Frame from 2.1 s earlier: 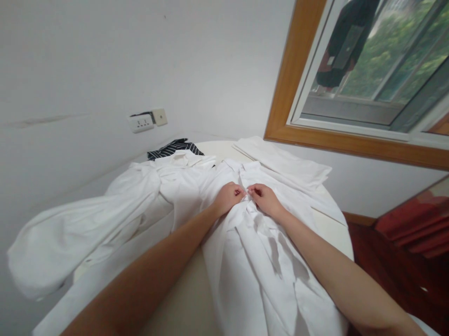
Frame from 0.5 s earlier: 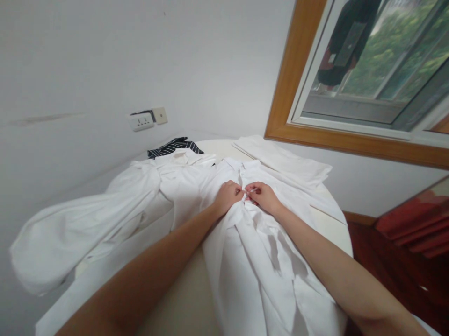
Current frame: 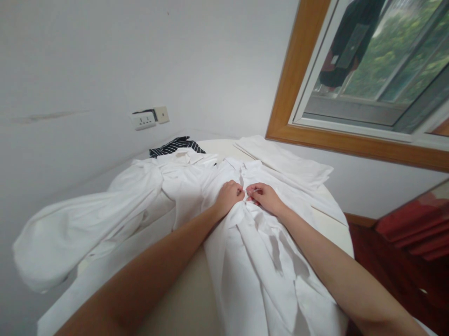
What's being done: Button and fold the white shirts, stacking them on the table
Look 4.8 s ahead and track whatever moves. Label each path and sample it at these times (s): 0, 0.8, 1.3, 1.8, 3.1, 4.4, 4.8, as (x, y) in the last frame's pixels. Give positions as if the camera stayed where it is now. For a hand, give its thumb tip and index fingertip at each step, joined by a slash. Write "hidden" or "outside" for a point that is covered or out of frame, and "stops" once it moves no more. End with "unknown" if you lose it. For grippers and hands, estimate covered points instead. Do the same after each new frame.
white button-up shirt: (258, 239) (259, 238) (258, 237) (261, 229) stops
left hand: (242, 192)/(243, 193) (243, 190)/(244, 193) (242, 188)/(243, 190) (244, 190)/(245, 181) (243, 196)/(239, 195) (244, 192)/(243, 197) (243, 190)/(243, 196)
right hand: (249, 192)/(247, 192) (247, 187)/(248, 192) (247, 183)/(249, 191) (249, 170)/(250, 175) (253, 194)/(255, 198) (251, 191)/(248, 192) (251, 193)/(247, 194)

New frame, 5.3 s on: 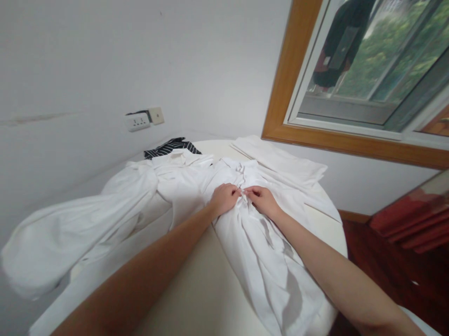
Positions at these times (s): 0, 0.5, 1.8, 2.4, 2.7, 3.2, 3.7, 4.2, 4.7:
white button-up shirt: (257, 231) (257, 231) (257, 231) (258, 231) (259, 228) (255, 215) stops
left hand: (239, 191)/(240, 197) (238, 190)/(239, 196) (238, 193)/(241, 194) (240, 192)/(241, 193) (240, 186)/(241, 189) (237, 187)/(231, 187) (226, 181)/(224, 183) (231, 181)/(236, 176) (232, 187)/(231, 190)
right hand: (246, 193)/(242, 195) (247, 196)/(242, 194) (243, 193)/(245, 197) (246, 190)/(246, 195) (248, 181)/(249, 189) (250, 171)/(249, 176) (250, 193)/(248, 191) (254, 192)/(251, 193) (256, 192)/(251, 192)

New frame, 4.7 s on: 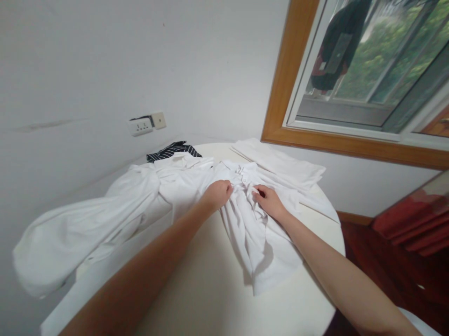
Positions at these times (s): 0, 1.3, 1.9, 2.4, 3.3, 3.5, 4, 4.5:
left hand: (231, 188)/(230, 192) (248, 192)/(246, 196) stops

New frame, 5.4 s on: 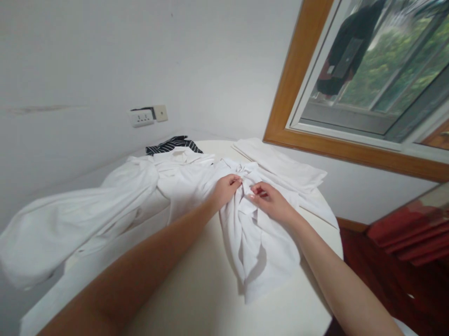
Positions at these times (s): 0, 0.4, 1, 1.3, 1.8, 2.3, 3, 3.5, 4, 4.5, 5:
white button-up shirt: (252, 216) (252, 215) (253, 211) (253, 212) (254, 214) (253, 212) (253, 207) (253, 208) (252, 207) (252, 210) (247, 210)
left hand: (241, 181)/(242, 182) (248, 195)/(243, 189) (237, 177)/(236, 182) (239, 176)/(237, 181) (237, 175)/(235, 180) (243, 188)/(239, 177) (237, 193)/(246, 172) (252, 197)/(253, 181) (241, 181)/(242, 179) (251, 216)/(248, 206) (226, 222)/(220, 200)
right hand: (250, 197)/(251, 194) (258, 195)/(258, 198) (270, 186)/(267, 184) (268, 185)/(263, 179) (257, 195)/(260, 194) (260, 196)/(250, 191) (267, 182)/(264, 184) (266, 184)/(263, 187) (265, 186)/(265, 180) (260, 224)/(251, 217) (271, 224)/(271, 215)

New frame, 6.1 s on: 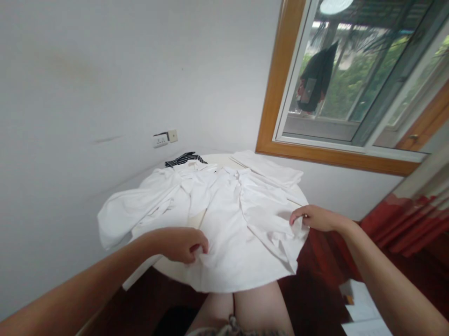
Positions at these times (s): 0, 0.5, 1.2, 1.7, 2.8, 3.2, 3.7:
left hand: (188, 257)/(205, 255) (228, 205)/(232, 198) (236, 201)/(239, 202) (236, 205)/(244, 202) (234, 192)/(235, 190) stops
right hand: (310, 223)/(294, 226) (264, 206)/(258, 202) (255, 197)/(256, 201) (245, 195)/(246, 200) (251, 191)/(250, 193) (242, 190)/(245, 183) (241, 189)/(245, 181)

